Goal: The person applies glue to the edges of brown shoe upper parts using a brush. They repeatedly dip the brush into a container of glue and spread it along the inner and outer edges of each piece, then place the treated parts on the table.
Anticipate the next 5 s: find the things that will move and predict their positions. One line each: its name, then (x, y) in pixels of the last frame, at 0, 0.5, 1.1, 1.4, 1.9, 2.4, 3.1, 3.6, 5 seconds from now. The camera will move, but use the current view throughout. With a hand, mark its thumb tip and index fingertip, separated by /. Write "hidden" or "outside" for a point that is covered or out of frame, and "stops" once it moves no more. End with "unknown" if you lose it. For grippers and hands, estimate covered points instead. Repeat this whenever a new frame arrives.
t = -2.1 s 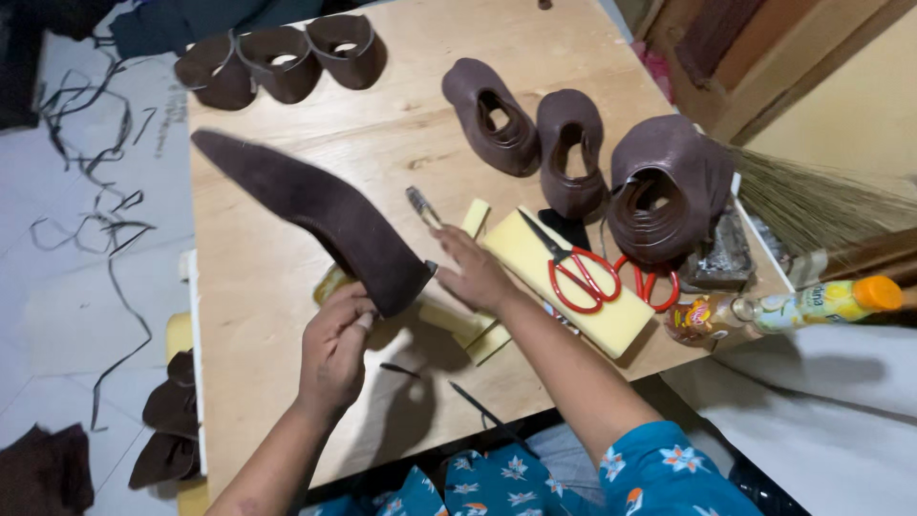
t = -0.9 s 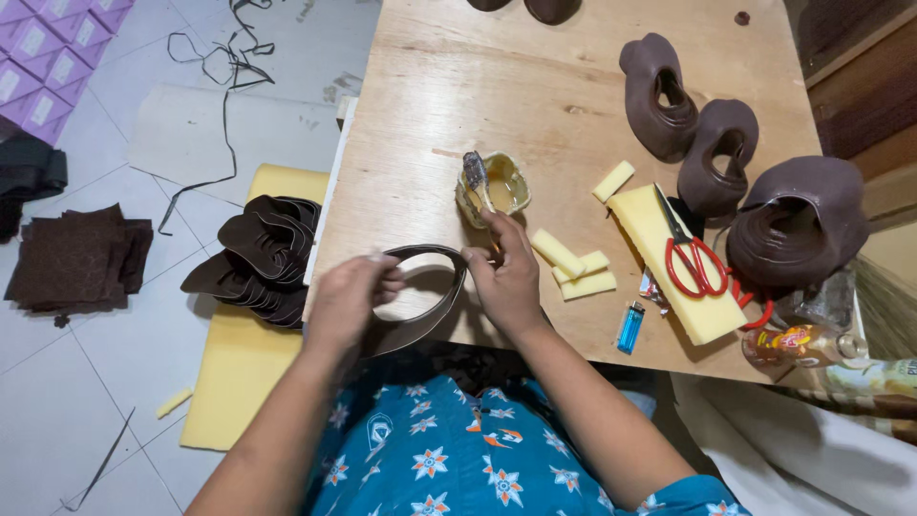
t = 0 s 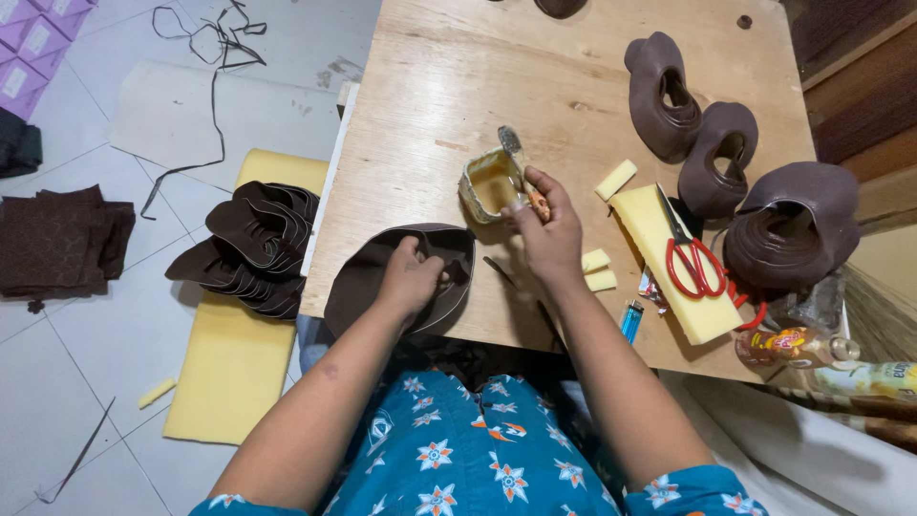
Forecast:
orange-handled glue brush: (524, 175) (516, 172) (528, 214) (453, 234) (453, 226) (479, 221) (532, 167) (550, 190) (451, 224)
left hand: (440, 261)/(433, 255) (431, 251)/(424, 241) (428, 254)/(425, 246) (429, 253)/(429, 243) (428, 258)/(432, 239) (425, 255)/(423, 252) (410, 240)/(390, 219) (428, 237)/(414, 229) (420, 251)/(415, 247)
right hand: (517, 205)/(530, 174) (514, 170)/(515, 162) (532, 214)/(534, 202) (449, 244)/(448, 228) (463, 227)/(461, 218) (491, 216)/(490, 208) (521, 173)/(526, 161) (538, 202)/(543, 187) (452, 232)/(462, 221)

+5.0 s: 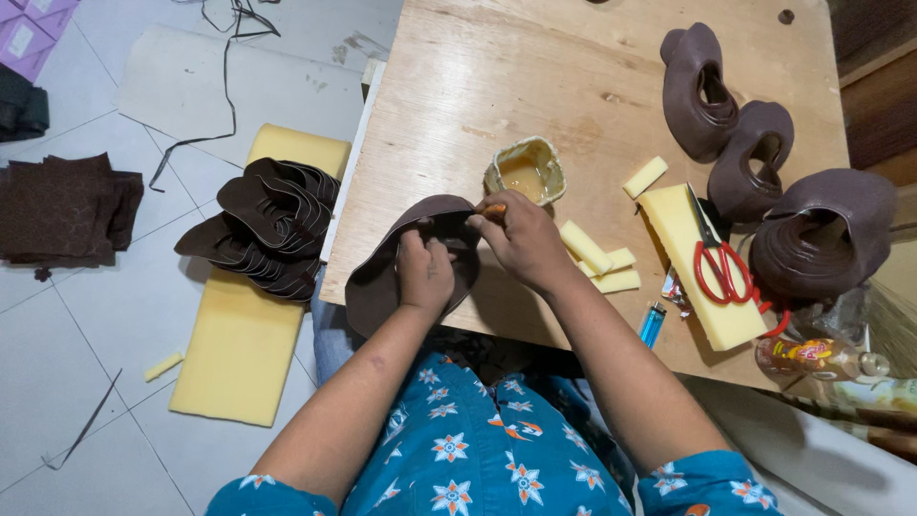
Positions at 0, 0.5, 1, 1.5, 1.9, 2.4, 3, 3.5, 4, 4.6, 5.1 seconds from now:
orange-handled glue brush: (473, 214) (478, 225) (472, 225) (457, 210) (448, 213) (467, 222) (467, 226) (484, 216) (488, 213) (461, 221) (450, 214)
left hand: (436, 239)/(431, 234) (434, 235)/(426, 222) (433, 231)/(428, 220) (430, 242)/(419, 203) (432, 239)/(430, 213) (433, 244)/(431, 216) (437, 247)/(434, 214) (434, 243)/(424, 214) (436, 248)/(432, 220) (438, 240)/(428, 202) (438, 239)/(434, 216)
right hand: (474, 222)/(484, 211) (479, 231)/(483, 219) (475, 233)/(474, 221) (461, 225)/(456, 208) (455, 223)/(450, 207) (471, 228)/(464, 218) (469, 235)/(464, 225) (475, 222)/(481, 212) (483, 217)/(490, 215) (455, 227)/(457, 215) (443, 226)/(443, 211)

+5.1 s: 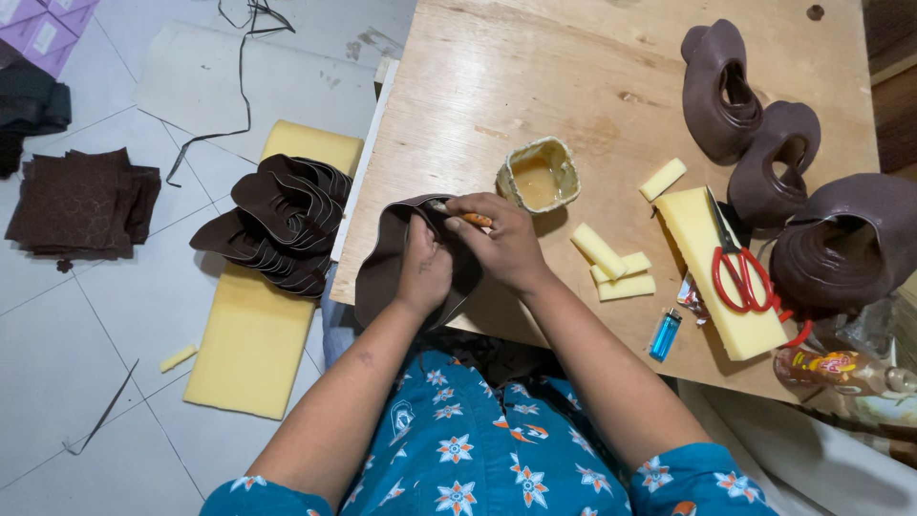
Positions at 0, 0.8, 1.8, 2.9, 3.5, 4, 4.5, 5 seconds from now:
brown leather shoe upper: (401, 258) (396, 259) (441, 153) (455, 173) (431, 143) (428, 146) (456, 163) (437, 155)
orange-handled glue brush: (461, 215) (519, 214) (503, 231) (522, 201) (558, 161) (499, 218) (499, 208) (475, 232)
left hand: (448, 239)/(445, 216) (442, 254)/(440, 232) (476, 247)/(431, 213) (431, 244)/(424, 232) (424, 197)/(415, 190) (428, 204)/(419, 197) (442, 215)/(426, 207) (422, 210)/(416, 201)
right hand: (454, 227)/(454, 211) (506, 230)/(507, 224) (489, 242)/(494, 222) (499, 202)/(504, 188) (549, 163)/(557, 155) (495, 232)/(501, 219) (487, 225)/(491, 222) (474, 234)/(471, 230)

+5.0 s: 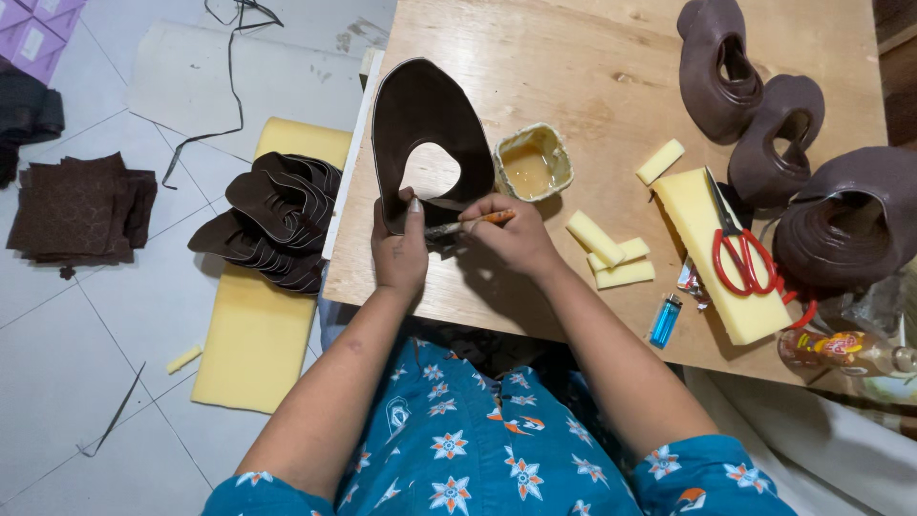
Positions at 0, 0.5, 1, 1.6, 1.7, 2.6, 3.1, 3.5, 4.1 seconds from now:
brown leather shoe upper: (428, 146) (404, 143) (397, 147) (438, 138) (441, 143) (441, 135) (444, 138) (451, 144) (450, 163)
orange-handled glue brush: (470, 224) (453, 222) (454, 233) (558, 167) (554, 162) (465, 220) (471, 214) (476, 216) (474, 238)
left hand: (416, 204)/(410, 194) (395, 209)/(413, 202) (393, 213)/(412, 194) (426, 207)/(401, 196) (434, 210)/(399, 198) (424, 196)/(396, 195) (422, 212)/(396, 196) (421, 221)/(399, 200) (417, 234)/(399, 209)
right hand: (469, 225)/(466, 221) (449, 231)/(449, 218) (452, 238)/(448, 231) (551, 171)/(560, 167) (549, 165)/(557, 156) (458, 227)/(457, 213) (465, 221)/(465, 212) (473, 223)/(472, 214) (463, 242)/(466, 232)

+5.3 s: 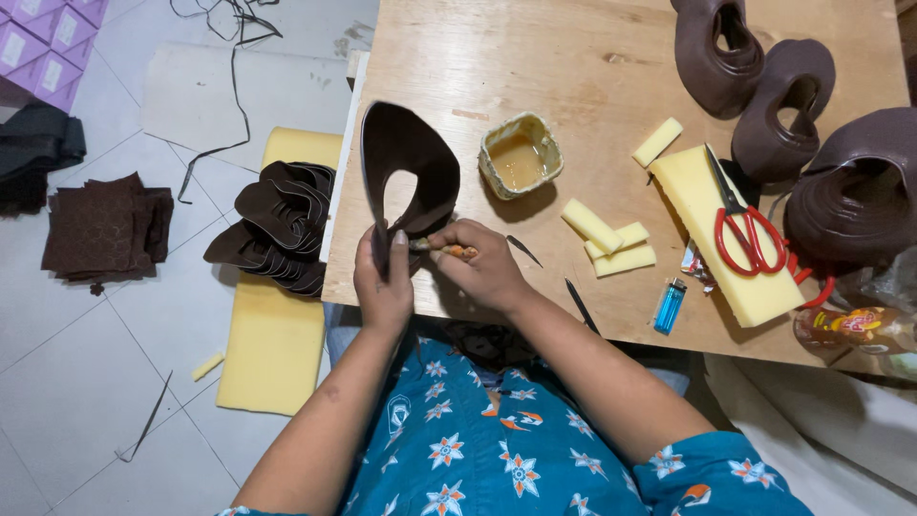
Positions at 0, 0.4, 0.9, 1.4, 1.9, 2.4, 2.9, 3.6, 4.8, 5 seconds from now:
brown leather shoe upper: (410, 172) (373, 182) (340, 222) (351, 227) (379, 202) (433, 176) (363, 203) (360, 185) (379, 173) (390, 173)
orange-handled glue brush: (441, 248) (450, 237) (440, 261) (444, 260) (476, 248) (467, 234) (462, 234) (554, 158) (463, 217) (466, 228)
left hand: (401, 236)/(393, 221) (398, 239)/(382, 224) (382, 249)/(380, 234) (390, 255)/(381, 239) (394, 247)/(381, 227) (417, 241)/(396, 218) (401, 248)/(395, 233) (409, 243)/(399, 227) stops
right hand: (440, 256)/(438, 243) (443, 245)/(443, 231) (438, 268)/(432, 255) (447, 267)/(439, 261) (476, 256)/(475, 249) (460, 238)/(461, 233) (455, 233)/(456, 233) (541, 171)/(551, 160) (464, 233)/(457, 217) (467, 237)/(463, 223)

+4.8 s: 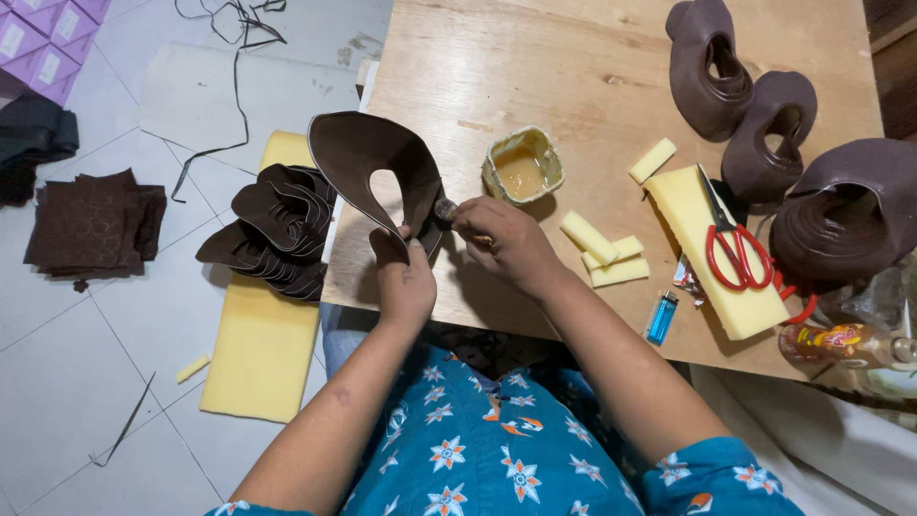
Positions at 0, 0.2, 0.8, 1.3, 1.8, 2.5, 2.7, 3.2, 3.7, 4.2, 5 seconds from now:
brown leather shoe upper: (381, 179) (392, 180) (383, 207) (375, 206) (361, 193) (369, 200) (382, 210) (378, 218) (402, 171) (366, 185) (364, 204)
orange-handled glue brush: (464, 225) (466, 236) (470, 235) (477, 232) (541, 160) (485, 225) (477, 237) (470, 242) (510, 210) (499, 210) (461, 223)
left hand: (414, 243)/(406, 229) (413, 246)/(403, 231) (415, 253)/(409, 231) (415, 250)/(405, 237) (425, 240)/(407, 236) (416, 252)/(412, 239) (415, 254)/(407, 241) (414, 258)/(410, 239) (419, 242)/(414, 263) (407, 247)/(405, 236) (419, 254)/(419, 230)
right hand: (465, 241)/(459, 224) (467, 245)/(464, 230) (467, 234)/(470, 228) (470, 231)/(475, 225) (533, 154)/(542, 146) (485, 220)/(490, 213) (469, 229)/(476, 230) (467, 237)/(470, 236) (507, 210)/(513, 205) (500, 214)/(501, 207) (449, 237)/(450, 216)

